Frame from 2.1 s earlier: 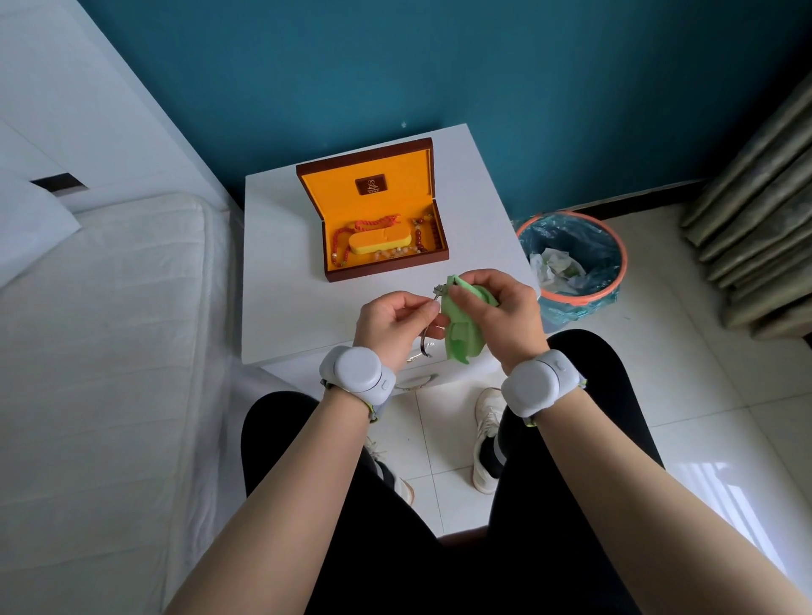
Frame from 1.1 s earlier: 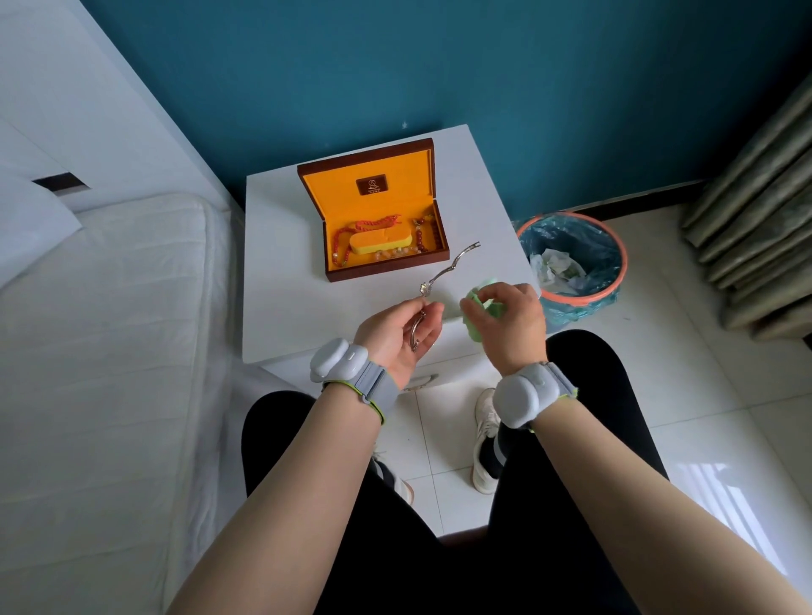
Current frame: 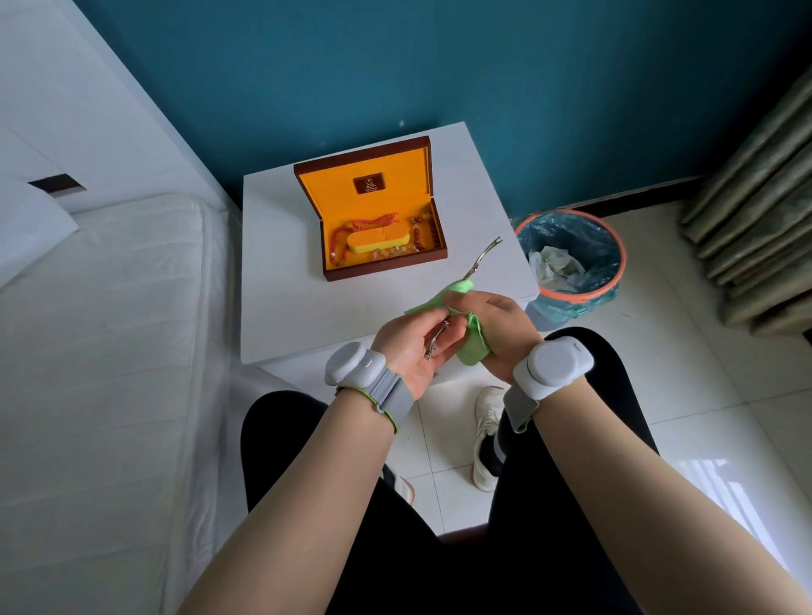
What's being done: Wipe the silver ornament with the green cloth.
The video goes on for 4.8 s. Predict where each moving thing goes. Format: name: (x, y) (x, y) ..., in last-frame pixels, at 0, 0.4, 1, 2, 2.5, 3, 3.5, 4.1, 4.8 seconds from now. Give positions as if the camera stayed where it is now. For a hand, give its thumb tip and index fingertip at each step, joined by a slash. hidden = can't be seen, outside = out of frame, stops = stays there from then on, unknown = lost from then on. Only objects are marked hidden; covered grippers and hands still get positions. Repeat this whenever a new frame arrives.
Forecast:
right hand: (440, 299)/(445, 319) (449, 302)/(445, 316) (452, 296)/(445, 312) (453, 305)/(441, 308) (452, 306)/(442, 314) (451, 302)/(443, 314) (452, 301)/(440, 314) (453, 303)/(440, 309) (460, 302)/(444, 312)

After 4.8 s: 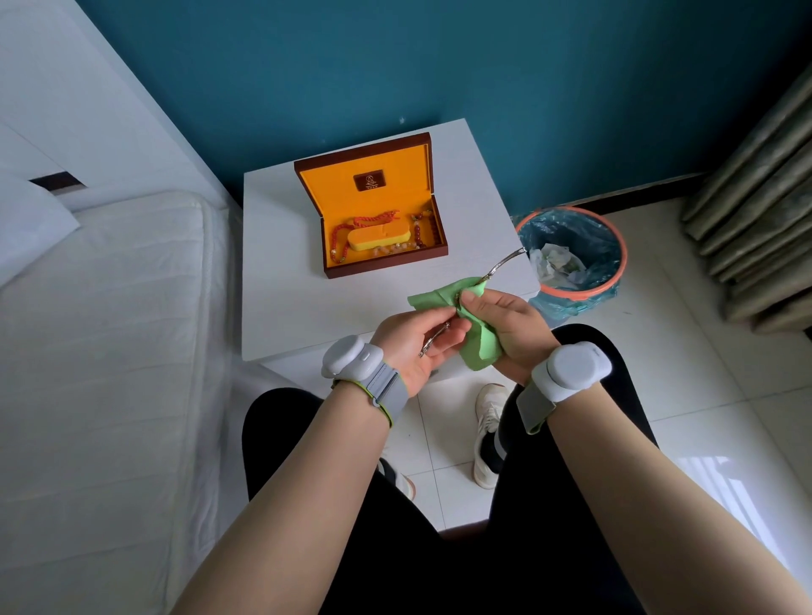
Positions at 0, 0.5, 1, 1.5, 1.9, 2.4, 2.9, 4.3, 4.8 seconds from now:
silver ornament: (461, 299) (459, 298) (456, 299) (455, 299) (452, 295) (442, 287) (436, 301) (425, 296) (446, 309)
left hand: (455, 309)/(461, 310) (454, 307)/(460, 309) (449, 309)/(457, 312) (449, 310)/(457, 314) (444, 306)/(449, 310) (439, 305)/(443, 300) (442, 313)/(433, 313) (423, 307)/(438, 305) (440, 317)/(448, 325)
right hand: (461, 299)/(445, 309) (459, 296)/(441, 305) (452, 305)/(437, 301) (453, 306)/(436, 305) (454, 307)/(439, 308) (457, 298)/(431, 301) (457, 298)/(447, 310) (481, 285)/(444, 304) (469, 294)/(431, 308)

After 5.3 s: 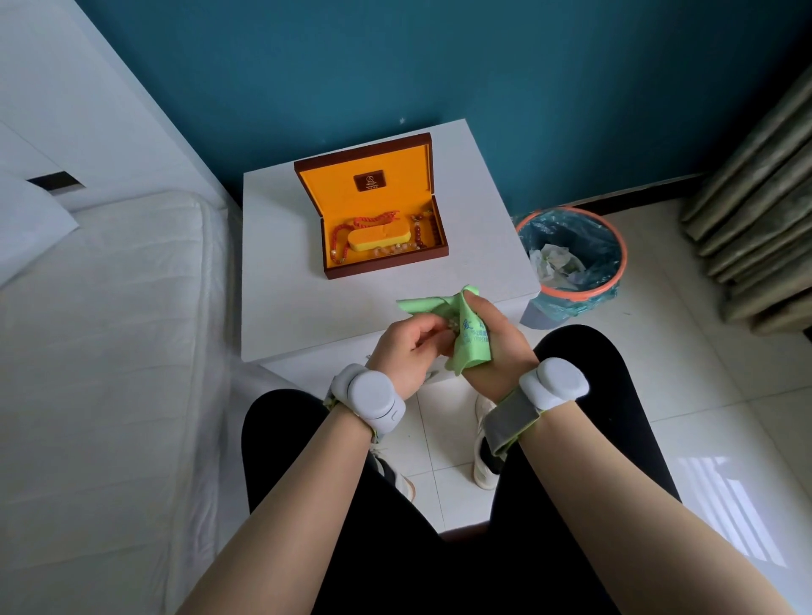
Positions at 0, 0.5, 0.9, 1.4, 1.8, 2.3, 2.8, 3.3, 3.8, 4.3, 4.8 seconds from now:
green cloth: (466, 328) (450, 334) (462, 322) (457, 322) (447, 331) (428, 333) (423, 331) (422, 305) (434, 298) (433, 316) (432, 316)
left hand: (447, 332)/(458, 340) (439, 319)/(449, 332) (449, 335)/(465, 331) (441, 342)/(457, 329) (436, 327)/(455, 321) (424, 330)/(441, 323) (423, 319)/(439, 313) (415, 311)/(429, 299) (424, 326)/(421, 344) (423, 317)/(440, 300) (430, 308)/(445, 311)
right hand: (464, 293)/(424, 306) (444, 310)/(435, 320) (468, 285)/(437, 300) (458, 287)/(445, 305) (442, 304)/(433, 314) (418, 308)/(421, 325) (415, 301)/(414, 319) (419, 269)/(403, 280) (436, 251)/(408, 265) (427, 281)/(421, 298) (426, 295)/(411, 303)

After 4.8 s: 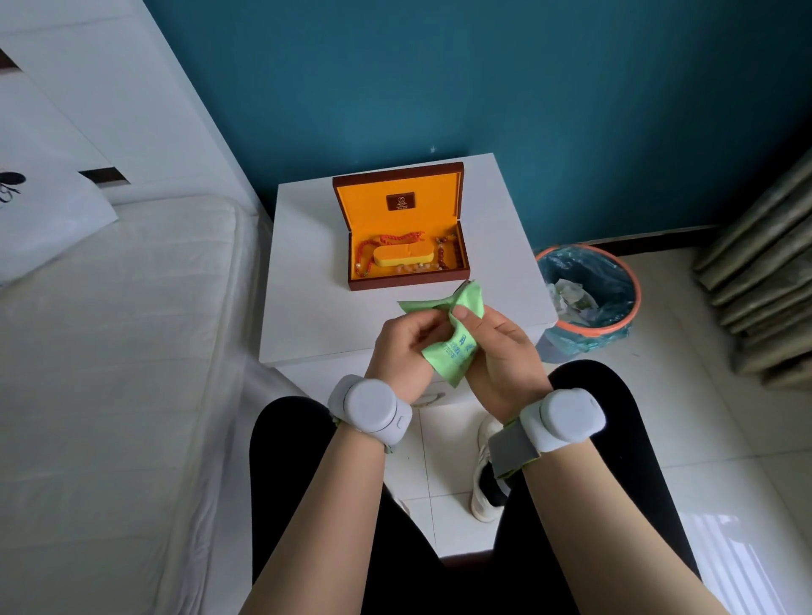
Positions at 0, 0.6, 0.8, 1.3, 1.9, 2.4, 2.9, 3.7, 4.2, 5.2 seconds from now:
green cloth: (457, 332) (458, 338) (458, 339) (464, 344) (479, 342) (477, 350) (480, 350) (472, 353) (487, 347) (471, 352)
left hand: (455, 324)/(471, 328) (454, 337)/(472, 332) (454, 340)/(473, 329) (458, 337)/(477, 338) (472, 352)/(492, 348) (480, 341)/(498, 347) (477, 351)/(500, 347) (473, 347)/(493, 342) (477, 350)/(497, 356) (470, 345)/(494, 335)
right hand: (453, 311)/(437, 317) (461, 312)/(440, 317) (459, 313)/(450, 325) (473, 307)/(441, 315) (492, 304)/(436, 314) (486, 315)/(437, 318) (495, 313)/(437, 318) (482, 317)/(436, 321) (502, 308)/(441, 313) (486, 314)/(433, 321)

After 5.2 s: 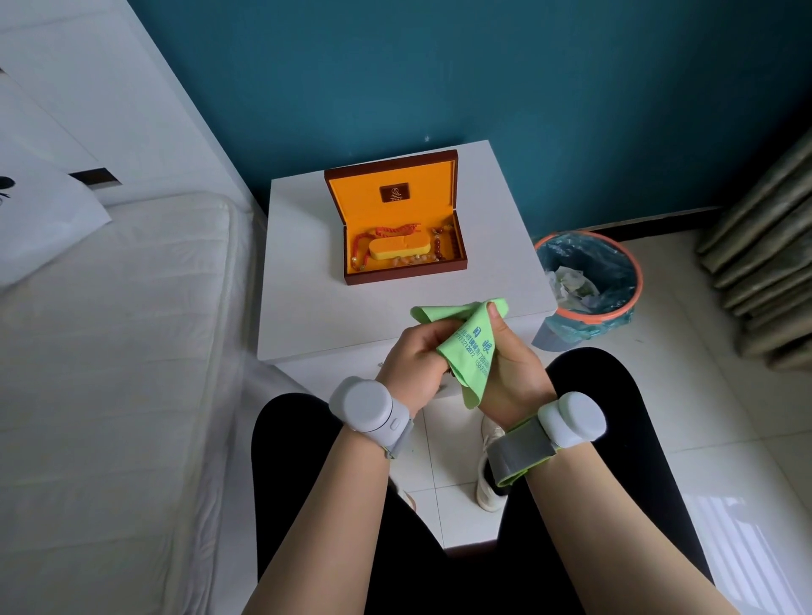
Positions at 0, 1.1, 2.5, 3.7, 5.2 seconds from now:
silver ornament: hidden hidden hidden (491, 301) (447, 354)
green cloth: (469, 344) (491, 335) (484, 342) (479, 345) (487, 327)
left hand: (468, 336)/(492, 325) (476, 348)/(492, 364) (476, 359)/(497, 361) (463, 358)/(473, 365) (463, 349)/(479, 351)
right hand: (482, 304)/(430, 313) (510, 299)/(446, 313) (493, 304)/(439, 326) (486, 307)/(438, 323) (501, 296)/(461, 297)

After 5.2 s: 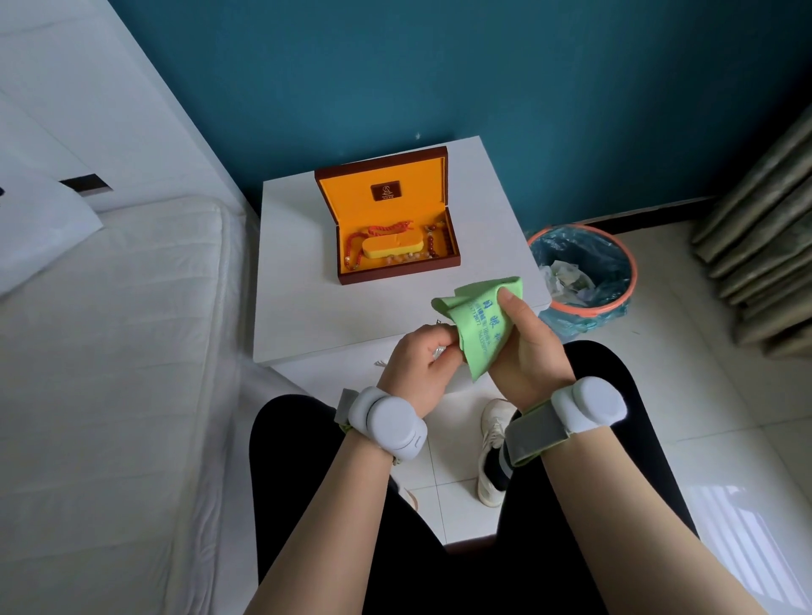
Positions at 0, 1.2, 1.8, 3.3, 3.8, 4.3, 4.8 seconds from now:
silver ornament: (440, 350) (481, 294) (479, 295) stops
green cloth: (480, 322) (463, 337) (463, 337) (458, 342) (474, 332) (472, 327) (461, 341)
left hand: (456, 344)/(473, 346) (456, 345)/(474, 332) (463, 340)/(479, 325) (457, 346)/(474, 333) (454, 351)/(466, 353) (452, 351)/(458, 357) (457, 344)/(472, 336)
right hand: (492, 291)/(453, 292) (464, 323)/(451, 320) (464, 327)/(448, 324) (460, 332)/(444, 329) (483, 304)/(445, 310) (481, 305)/(454, 309) (464, 330)/(446, 329)

